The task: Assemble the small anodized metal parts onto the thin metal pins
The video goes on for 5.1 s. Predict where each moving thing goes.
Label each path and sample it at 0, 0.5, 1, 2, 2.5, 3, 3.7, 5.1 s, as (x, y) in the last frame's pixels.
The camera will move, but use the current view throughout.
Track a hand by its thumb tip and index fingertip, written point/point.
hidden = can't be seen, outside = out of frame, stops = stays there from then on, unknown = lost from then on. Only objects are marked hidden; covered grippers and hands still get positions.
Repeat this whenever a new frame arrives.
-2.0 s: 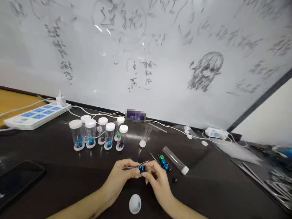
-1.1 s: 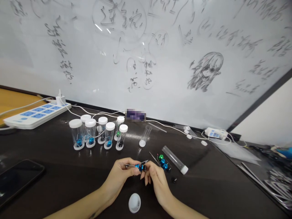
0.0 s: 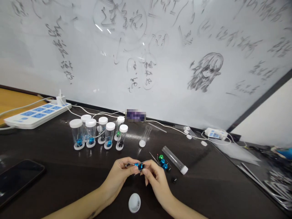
right hand: (143, 168)/(141, 171) (141, 171)/(143, 169) (142, 172)/(145, 162) (149, 164)/(145, 164) (148, 162)/(145, 164) (144, 163)/(140, 174) (145, 166)/(142, 168) (147, 163)/(142, 174)

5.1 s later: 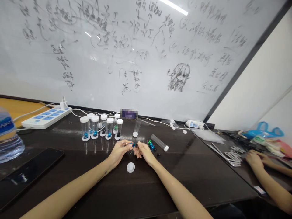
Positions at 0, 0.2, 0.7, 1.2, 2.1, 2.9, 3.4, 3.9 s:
right hand: (138, 142)/(135, 151) (135, 147)/(135, 144) (135, 148)/(136, 145) (143, 140)/(137, 143) stops

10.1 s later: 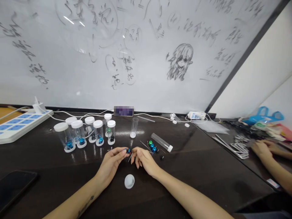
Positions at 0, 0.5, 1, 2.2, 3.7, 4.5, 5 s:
right hand: (137, 148)/(130, 154) (137, 149)/(129, 154) (133, 152)/(133, 159) (139, 148)/(132, 148) stops

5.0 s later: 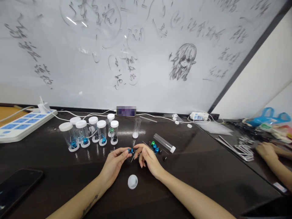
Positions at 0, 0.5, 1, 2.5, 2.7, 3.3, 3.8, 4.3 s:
right hand: (143, 148)/(134, 148) (142, 148)/(134, 149) (143, 148)/(133, 149) (144, 147)/(135, 148) (144, 147)/(134, 150) (144, 147)/(133, 150) (144, 147)/(134, 150) (137, 153)/(135, 161)

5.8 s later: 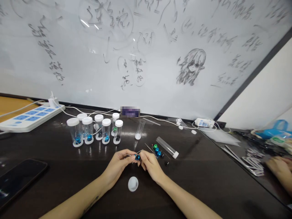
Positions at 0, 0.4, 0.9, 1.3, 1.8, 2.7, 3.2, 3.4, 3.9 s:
right hand: (140, 154)/(139, 163) (140, 155)/(138, 164) (138, 158)/(139, 158) (137, 159)/(139, 155) (142, 152)/(138, 159) (137, 159)/(138, 154) (140, 155)/(137, 154) (138, 157)/(138, 157) (136, 159)/(139, 150)

